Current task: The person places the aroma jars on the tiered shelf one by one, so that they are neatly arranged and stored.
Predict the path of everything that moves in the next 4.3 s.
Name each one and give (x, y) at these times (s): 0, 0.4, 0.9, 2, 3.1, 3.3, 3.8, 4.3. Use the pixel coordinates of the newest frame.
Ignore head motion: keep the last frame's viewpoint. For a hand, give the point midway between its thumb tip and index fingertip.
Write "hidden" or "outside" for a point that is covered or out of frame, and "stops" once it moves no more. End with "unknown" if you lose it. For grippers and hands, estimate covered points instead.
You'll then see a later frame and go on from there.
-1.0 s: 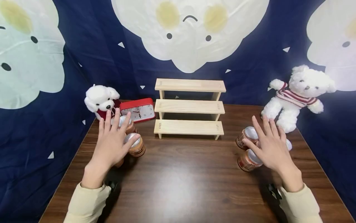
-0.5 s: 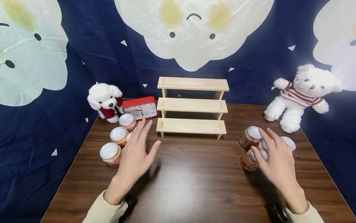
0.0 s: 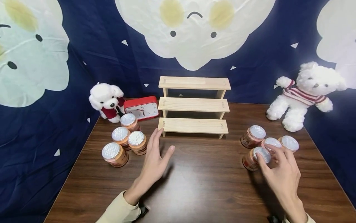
orange aroma jar with silver lid: (255, 159) (255, 159) (255, 159) (252, 155) (216, 123) (210, 118) (199, 103) (191, 94)
right hand: (259, 151) (257, 155) (256, 157) (253, 151) (214, 117) (207, 111) (195, 96) (185, 85)

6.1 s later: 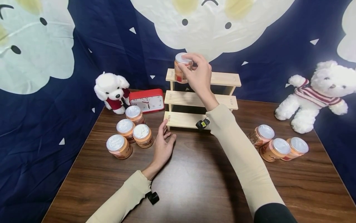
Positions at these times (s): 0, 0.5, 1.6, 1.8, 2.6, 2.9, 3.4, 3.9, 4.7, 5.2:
right hand: (176, 59) (173, 56) (176, 55) (179, 55) (194, 64) (198, 73) (213, 87) (226, 105) (247, 137) (264, 143)

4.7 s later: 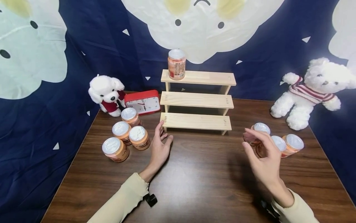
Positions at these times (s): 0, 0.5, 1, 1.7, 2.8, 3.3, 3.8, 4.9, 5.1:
orange aroma jar with silver lid: (291, 146) (291, 146) (291, 146) (291, 146) (290, 146) (290, 146) (290, 145) (298, 147) (301, 147)
right hand: (242, 136) (259, 141) (284, 138) (303, 139) (295, 145) (291, 145) (290, 145) (302, 145) (307, 145)

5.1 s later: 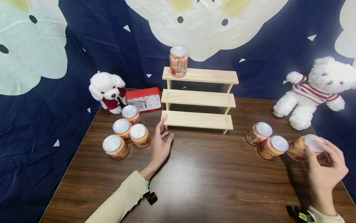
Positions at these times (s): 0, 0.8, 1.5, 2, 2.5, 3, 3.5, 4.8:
orange aroma jar with silver lid: (305, 147) (306, 141) (275, 126) (254, 120) (237, 114) (227, 106) (218, 97) (207, 76)
right hand: (310, 145) (312, 137) (279, 121) (257, 115) (239, 109) (226, 101) (216, 91) (204, 68)

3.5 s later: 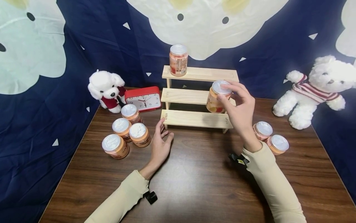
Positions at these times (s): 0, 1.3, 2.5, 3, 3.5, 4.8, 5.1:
orange aroma jar with silver lid: (219, 97) (207, 75) (204, 67) (204, 64) stops
right hand: (216, 90) (204, 67) (201, 58) (200, 56) (199, 55) (212, 57) (213, 63)

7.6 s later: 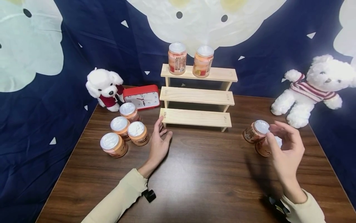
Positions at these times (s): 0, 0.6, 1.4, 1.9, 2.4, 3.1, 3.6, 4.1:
orange aroma jar with silver lid: (268, 146) (268, 146) (270, 145) (271, 145) (272, 146) (285, 141) (285, 130) (269, 119)
right hand: (270, 128) (280, 135) (272, 144) (271, 145) (273, 144) (288, 139) (288, 128) (270, 117)

